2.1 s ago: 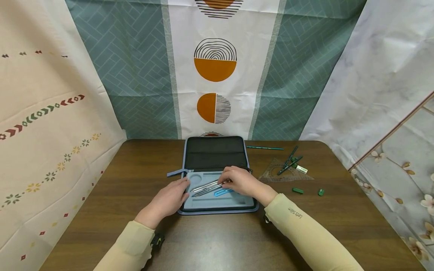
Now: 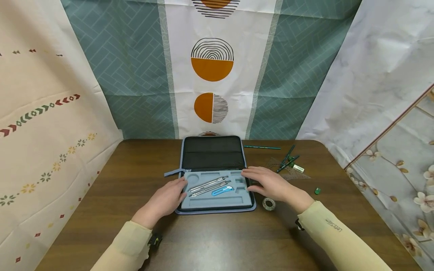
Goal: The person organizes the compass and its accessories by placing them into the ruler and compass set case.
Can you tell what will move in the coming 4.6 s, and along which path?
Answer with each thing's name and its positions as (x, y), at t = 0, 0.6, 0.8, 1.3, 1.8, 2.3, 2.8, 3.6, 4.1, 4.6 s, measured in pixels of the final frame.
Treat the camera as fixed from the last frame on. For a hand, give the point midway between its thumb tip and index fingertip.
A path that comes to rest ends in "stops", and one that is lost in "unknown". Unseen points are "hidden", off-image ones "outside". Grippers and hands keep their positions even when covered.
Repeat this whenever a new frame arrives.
clear tape roll: (269, 203) (269, 203) (269, 203) (269, 203) (269, 203) (269, 203) (269, 200) (264, 193) (253, 187) (237, 181)
right hand: (243, 182) (259, 191) (261, 196) (264, 204) (264, 205) (265, 205) (265, 202) (259, 195) (248, 189) (231, 183)

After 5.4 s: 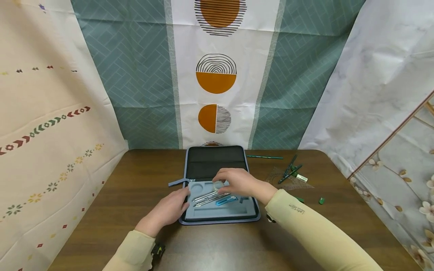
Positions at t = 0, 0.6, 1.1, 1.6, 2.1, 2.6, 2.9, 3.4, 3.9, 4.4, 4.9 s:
clear tape roll: (218, 185) (204, 186) (197, 188) stops
right hand: (213, 188) (199, 189) (192, 190) (192, 191) (192, 191) (191, 191) (192, 191) (201, 186) (216, 180) (232, 174) (252, 168)

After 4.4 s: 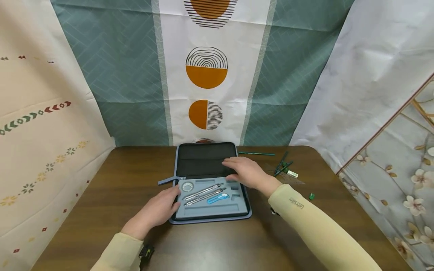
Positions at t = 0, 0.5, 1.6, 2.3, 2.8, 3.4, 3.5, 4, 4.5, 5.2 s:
long green pencil: (257, 154) (257, 154) (257, 154) (257, 153) (257, 156) (258, 157) (257, 157) (259, 157) (259, 154) (254, 162)
right hand: (223, 172) (243, 165) (256, 156) (256, 157) (257, 158) (259, 159) (259, 159) (260, 158) (260, 157) (254, 165)

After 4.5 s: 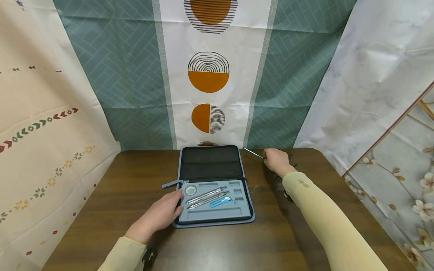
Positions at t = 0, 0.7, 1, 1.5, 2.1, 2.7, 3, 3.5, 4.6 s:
long green pencil: (262, 157) (257, 166) (252, 171) (240, 183) (225, 202) (219, 214) (215, 215) stops
right hand: (264, 160) (257, 168) (253, 174) (242, 185) (228, 203) (220, 214) (218, 215) stops

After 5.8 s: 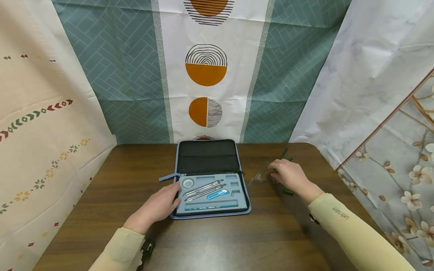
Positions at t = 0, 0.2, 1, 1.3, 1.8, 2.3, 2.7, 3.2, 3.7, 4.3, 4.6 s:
dark green mechanical pencil: (281, 166) (281, 166) (279, 169) (279, 169) (279, 168) (278, 170) (277, 170) (276, 169) (271, 165) (243, 173) (229, 181)
right hand: (268, 173) (275, 172) (278, 172) (278, 172) (278, 172) (277, 172) (275, 173) (274, 171) (267, 168) (243, 174) (228, 183)

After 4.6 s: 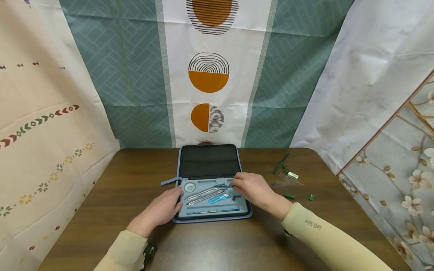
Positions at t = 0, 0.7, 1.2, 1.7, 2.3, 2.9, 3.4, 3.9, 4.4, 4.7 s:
dark green mechanical pencil: (231, 186) (207, 202) (206, 207) (205, 209) stops
right hand: (230, 188) (205, 206) (204, 209) (203, 211) (204, 210) (238, 183) (266, 167) (275, 166) stops

